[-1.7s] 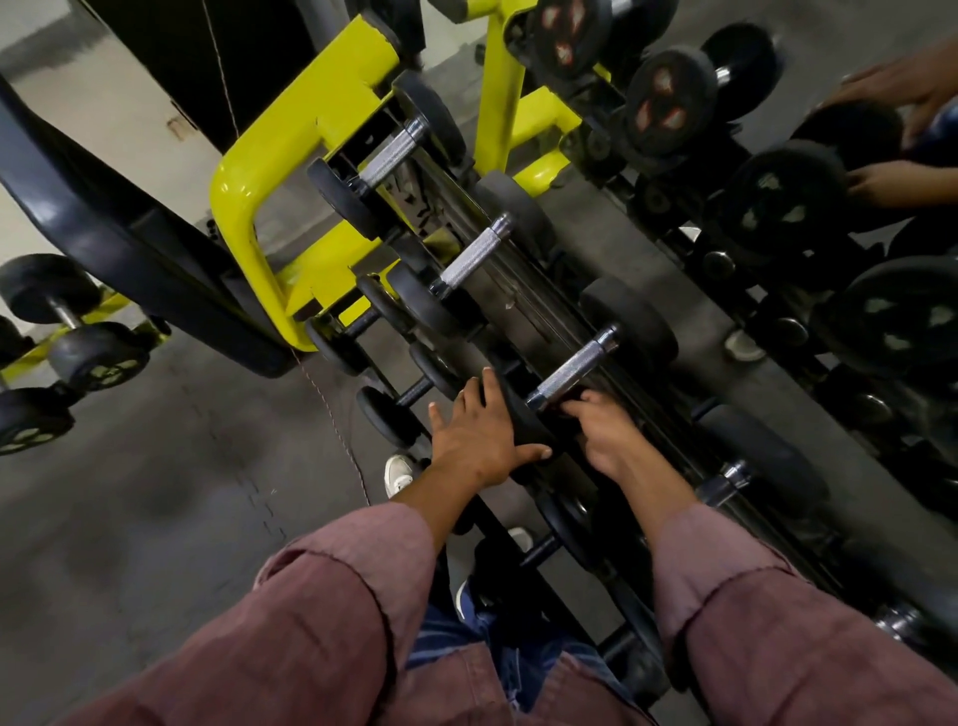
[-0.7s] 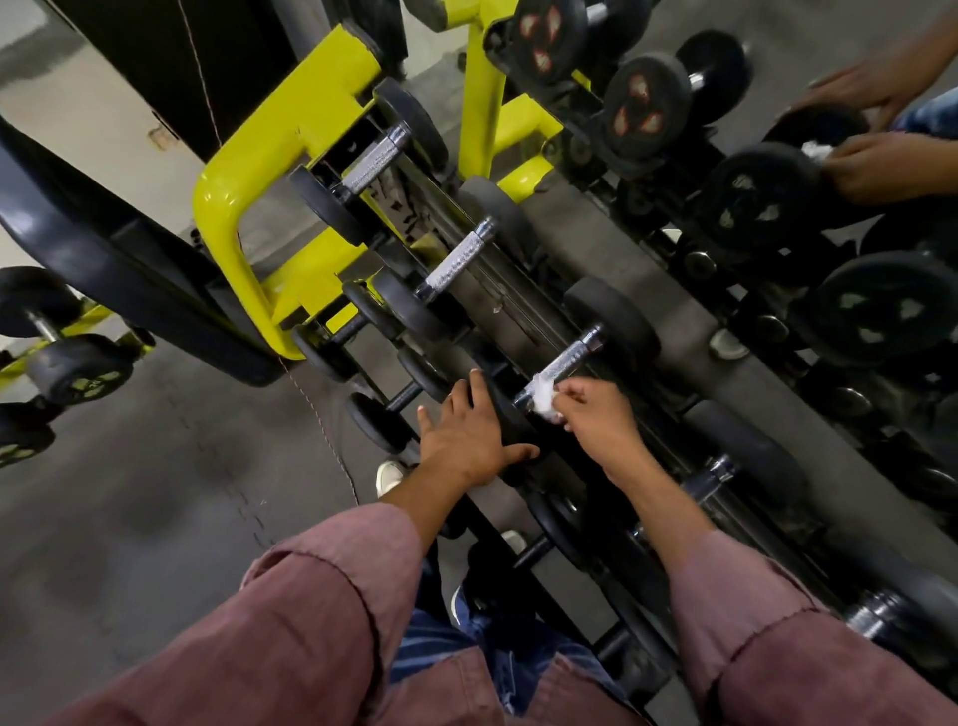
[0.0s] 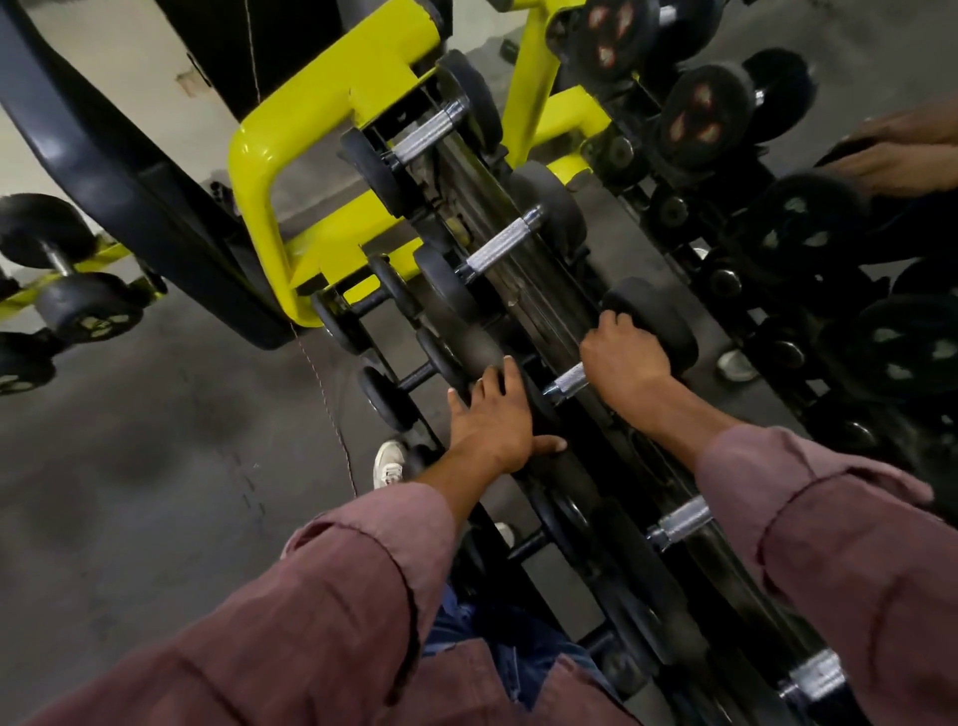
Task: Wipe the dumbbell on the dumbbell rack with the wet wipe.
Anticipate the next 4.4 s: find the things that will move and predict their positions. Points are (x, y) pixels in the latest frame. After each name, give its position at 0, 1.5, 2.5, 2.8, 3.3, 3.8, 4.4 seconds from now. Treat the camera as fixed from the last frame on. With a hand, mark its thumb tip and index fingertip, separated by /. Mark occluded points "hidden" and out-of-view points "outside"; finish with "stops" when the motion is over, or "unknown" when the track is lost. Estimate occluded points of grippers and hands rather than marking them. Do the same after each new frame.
white wet wipe: hidden (583, 399) (501, 258) (457, 252) (446, 243) (490, 213) (506, 197)
left hand: (565, 442)/(505, 353) (564, 442)/(503, 354) (454, 298)/(417, 237) (454, 301)/(420, 235) (459, 296)/(420, 236) stops
right hand: (610, 354)/(608, 340) (576, 406)/(571, 403) (499, 265)/(505, 264) (469, 265)/(464, 261) (457, 263)/(449, 257) (493, 232)/(492, 230) (477, 204)/(496, 210)

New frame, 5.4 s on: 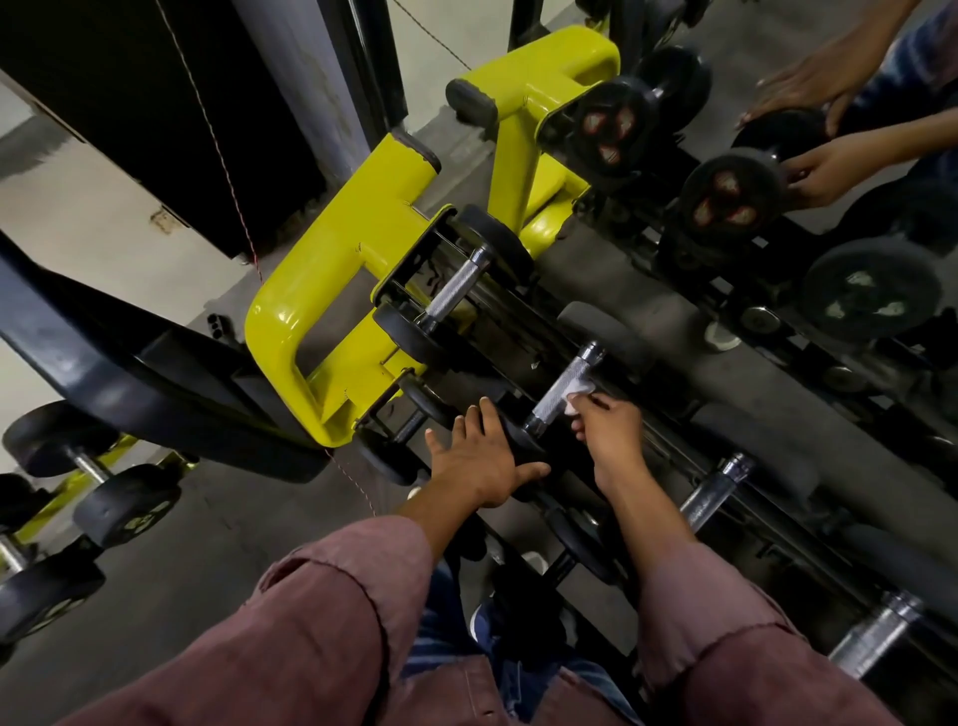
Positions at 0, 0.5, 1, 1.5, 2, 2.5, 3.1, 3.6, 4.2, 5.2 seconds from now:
white wet wipe: (578, 394) (587, 388) (556, 430) (528, 425) (520, 407) (513, 388) (541, 363) (565, 343) (599, 373) (555, 423)
right hand: (571, 399)/(567, 400) (579, 403)/(580, 391) (556, 441)/(542, 438) (532, 421)/(525, 425) (538, 432)/(531, 418) (512, 413)/(532, 420) (547, 374)/(560, 373) (587, 394)/(582, 353) (583, 385)/(581, 363) (549, 436)/(544, 443)

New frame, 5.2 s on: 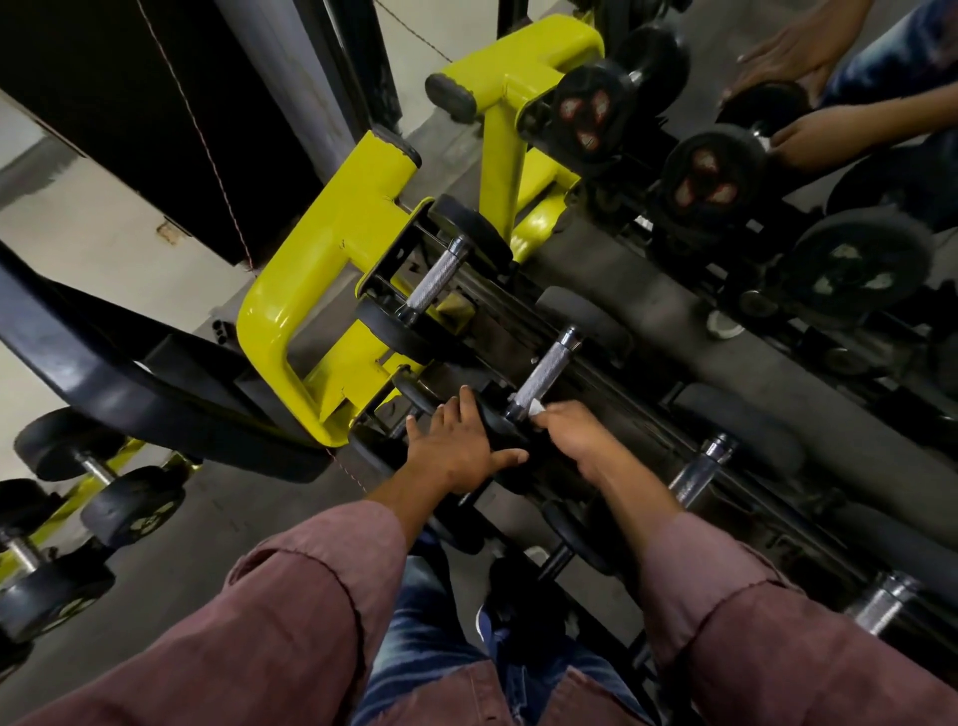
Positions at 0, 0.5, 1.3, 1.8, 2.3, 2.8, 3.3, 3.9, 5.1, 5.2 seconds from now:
white wet wipe: (536, 409) (505, 404) (533, 379) (444, 312) (395, 295) (408, 284) (399, 287) (442, 246) (437, 296) (416, 292)
left hand: (526, 448)/(463, 381) (525, 446)/(464, 380) (492, 438)/(440, 382) (402, 347)/(350, 301) (408, 332)/(357, 289) stops
right hand: (531, 422)/(525, 428) (510, 409)/(512, 424) (537, 374)/(528, 375) (454, 306)/(448, 299) (409, 294)/(395, 289) (409, 296)/(401, 285) (412, 308)/(398, 291) (461, 288)/(443, 241) (432, 310)/(424, 277) (423, 325)/(410, 294)

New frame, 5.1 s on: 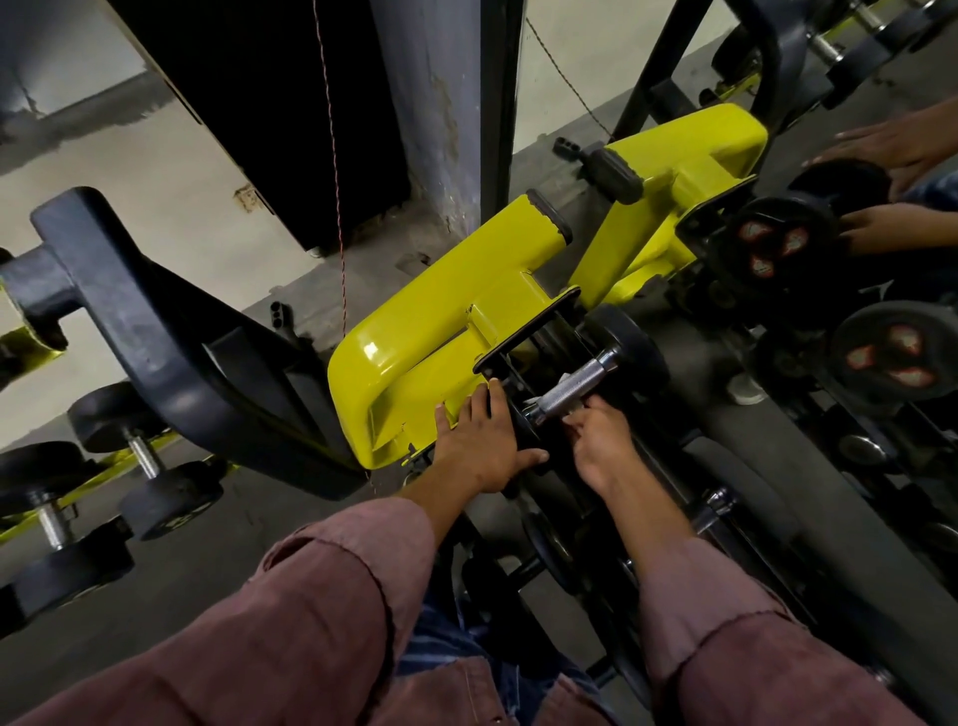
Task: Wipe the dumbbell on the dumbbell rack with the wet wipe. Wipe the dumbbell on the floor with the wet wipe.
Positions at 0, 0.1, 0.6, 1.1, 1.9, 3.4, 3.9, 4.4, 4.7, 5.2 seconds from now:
white wet wipe: (575, 409) (552, 396) (537, 419) hidden hidden (550, 423) (541, 409) (548, 418) (549, 417) (503, 505)
left hand: (547, 447)/(490, 375) (547, 447)/(490, 375) (542, 446)/(489, 375) (548, 449)/(491, 376) (548, 448)/(489, 376) (547, 447)/(490, 375) (543, 446)/(490, 373) (549, 449)/(492, 376) (547, 447)/(492, 375) (445, 541)/(417, 465)
right hand: (567, 424)/(563, 383) (553, 436)/(542, 395) (550, 423)/(536, 419) (537, 429)/(523, 400) (585, 376)/(580, 366) (550, 437)/(532, 421) (535, 414)/(534, 422) (546, 433)/(538, 420) (546, 433)/(540, 420) (501, 519)/(505, 505)

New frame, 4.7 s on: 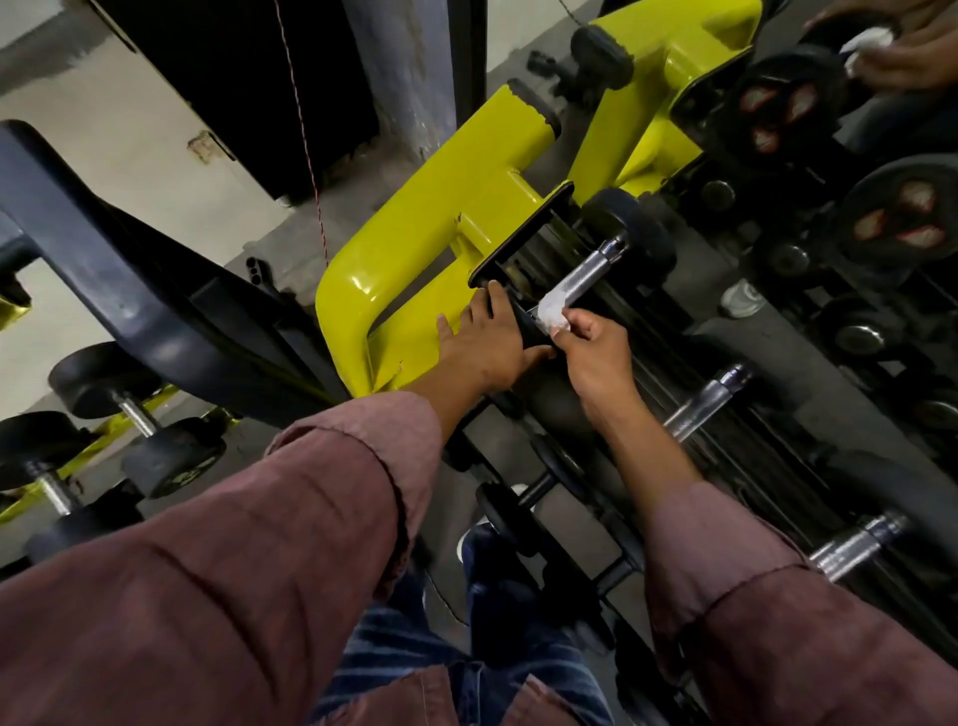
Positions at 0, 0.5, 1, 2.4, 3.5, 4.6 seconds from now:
white wet wipe: (552, 314) (513, 407) (460, 446) (460, 404) (477, 401) (464, 434)
left hand: (553, 344)/(489, 278) (458, 452)/(420, 383) (406, 482)/(378, 432) (455, 457)/(420, 401) stops
right hand: (551, 330)/(544, 319) (513, 421)/(515, 407) (459, 457)/(464, 445) (464, 437)/(457, 409) (467, 435)/(480, 402) (464, 436)/(456, 438)

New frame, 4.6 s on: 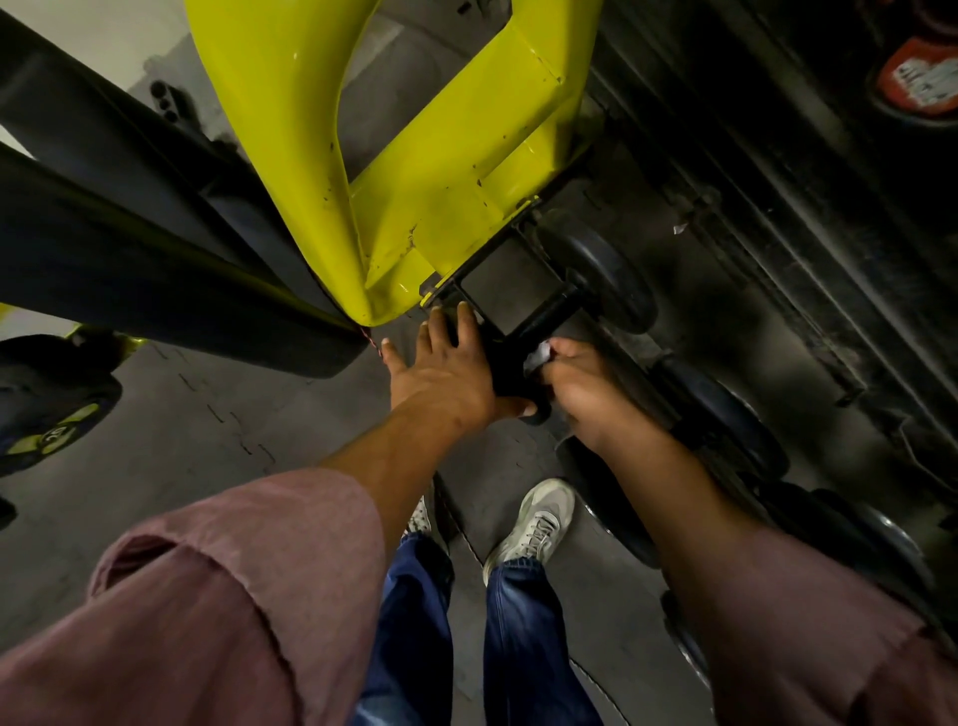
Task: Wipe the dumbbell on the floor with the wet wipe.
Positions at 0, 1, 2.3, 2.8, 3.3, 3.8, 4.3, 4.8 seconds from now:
white wet wipe: (537, 356) (541, 362) (545, 264) (542, 298) (539, 331) (536, 362) (580, 318) (573, 323)
right hand: (536, 361)/(522, 364) (541, 372)/(526, 367) (553, 313)/(552, 284) (542, 327)/(532, 302) (515, 343)/(507, 339) (546, 369)/(538, 374) (570, 335)/(582, 312) (566, 328)/(573, 311)

